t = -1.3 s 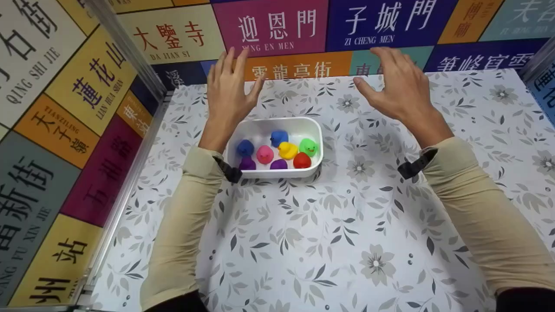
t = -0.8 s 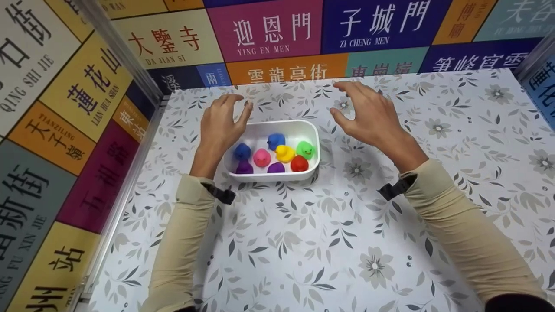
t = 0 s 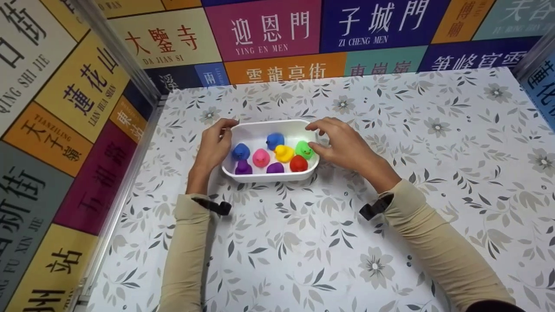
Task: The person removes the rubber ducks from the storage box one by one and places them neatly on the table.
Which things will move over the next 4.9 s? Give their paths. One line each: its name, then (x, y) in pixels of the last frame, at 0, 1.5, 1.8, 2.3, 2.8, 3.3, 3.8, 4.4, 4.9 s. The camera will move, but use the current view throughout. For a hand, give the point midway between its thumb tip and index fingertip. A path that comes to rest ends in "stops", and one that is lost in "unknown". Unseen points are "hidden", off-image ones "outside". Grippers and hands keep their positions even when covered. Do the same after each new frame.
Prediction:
green rubber duck: (304, 150) (304, 149) (302, 148) (305, 129) (329, 120) (332, 129) (329, 131) stops
right hand: (313, 133) (306, 144) (306, 142) (313, 122) (334, 111) (336, 120) stops

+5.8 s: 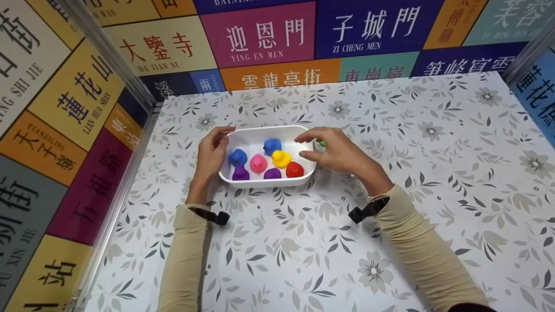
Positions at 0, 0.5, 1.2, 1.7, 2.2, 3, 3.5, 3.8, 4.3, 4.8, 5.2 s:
red rubber duck: (294, 170) (294, 170) (293, 170) (295, 169) (294, 163) (300, 151) (323, 146) (340, 137) stops
right hand: (304, 145) (298, 161) (298, 166) (295, 165) (295, 157) (303, 145) (329, 139) (345, 130) stops

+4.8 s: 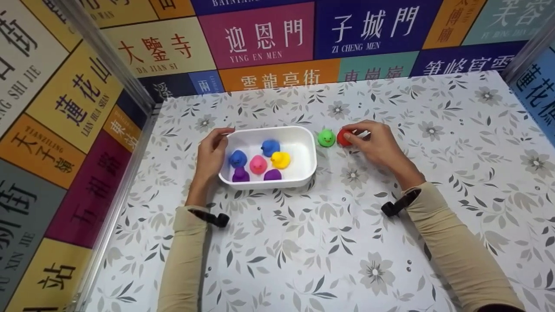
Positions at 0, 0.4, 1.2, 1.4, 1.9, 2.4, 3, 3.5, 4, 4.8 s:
right hand: (349, 129) (348, 128) (347, 130) (348, 127) (346, 118) (326, 127) (300, 142) (280, 149) (279, 150) (280, 153)

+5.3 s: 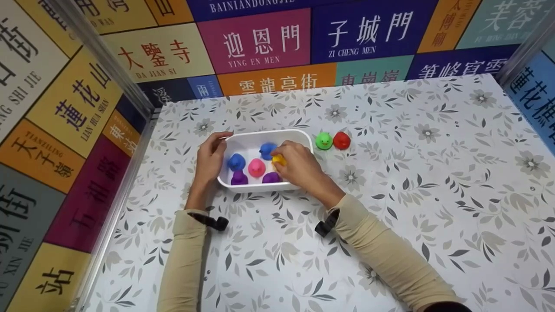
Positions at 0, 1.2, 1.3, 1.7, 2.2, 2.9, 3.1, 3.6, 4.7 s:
yellow rubber duck: (278, 159) (276, 152) (279, 150) (295, 145) (320, 142) (359, 131) (361, 131) (360, 137) (359, 140)
right hand: (278, 156) (279, 147) (281, 145) (300, 138) (327, 138) (366, 126) (369, 125) (368, 131) (365, 135)

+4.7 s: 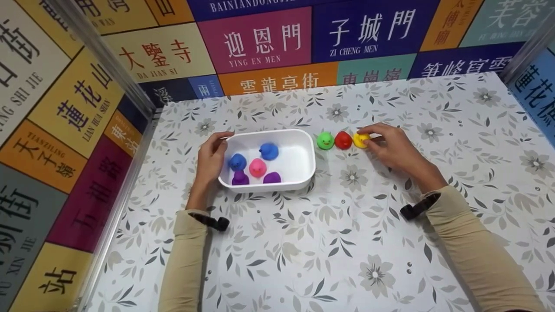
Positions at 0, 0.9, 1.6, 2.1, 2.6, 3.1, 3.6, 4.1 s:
right hand: (367, 135) (366, 135) (350, 132) (317, 147) (291, 157) (279, 162) (268, 175) (272, 174)

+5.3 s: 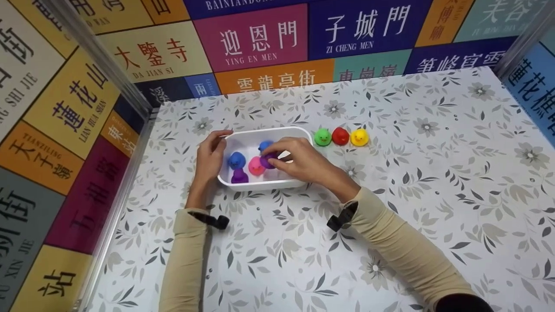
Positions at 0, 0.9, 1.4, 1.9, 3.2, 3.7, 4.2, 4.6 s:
purple rubber duck: (268, 160) (307, 147) (341, 137) (372, 124) (376, 138) stops
right hand: (272, 157) (314, 145) (348, 134) (375, 120) (379, 133) (378, 131) (381, 131) (377, 133)

